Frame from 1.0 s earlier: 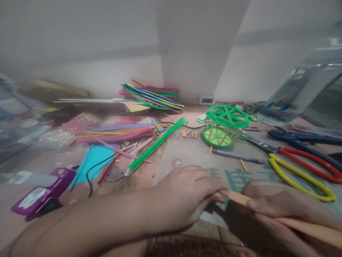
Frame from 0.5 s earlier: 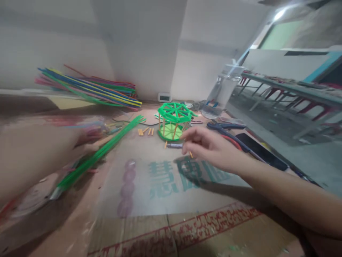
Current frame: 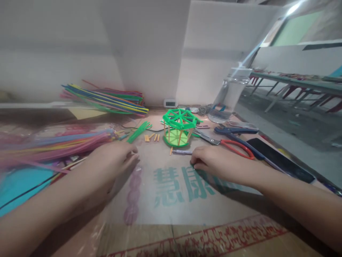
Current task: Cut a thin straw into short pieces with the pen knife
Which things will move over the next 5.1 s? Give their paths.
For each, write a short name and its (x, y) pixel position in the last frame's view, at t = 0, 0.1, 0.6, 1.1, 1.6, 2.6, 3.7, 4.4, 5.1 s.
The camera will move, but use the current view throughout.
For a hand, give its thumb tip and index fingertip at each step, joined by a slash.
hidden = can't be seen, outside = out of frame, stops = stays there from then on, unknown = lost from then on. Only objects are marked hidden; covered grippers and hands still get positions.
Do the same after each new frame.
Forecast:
green octagonal straw frame: (179, 128) (179, 128) (179, 128) (179, 128) (179, 126) (172, 168) (173, 182) (175, 185) (182, 177)
short orange straw piece: (191, 163) (188, 160) (183, 162) (181, 163) (181, 163) hidden hidden hidden hidden
right hand: (196, 165)/(194, 168) (195, 164)/(192, 171) (191, 160)/(187, 165) (212, 138)/(216, 140) (190, 137)/(192, 134) (182, 149)/(180, 150) (169, 166)/(170, 175) (168, 167)/(169, 177) (191, 134)/(194, 135)

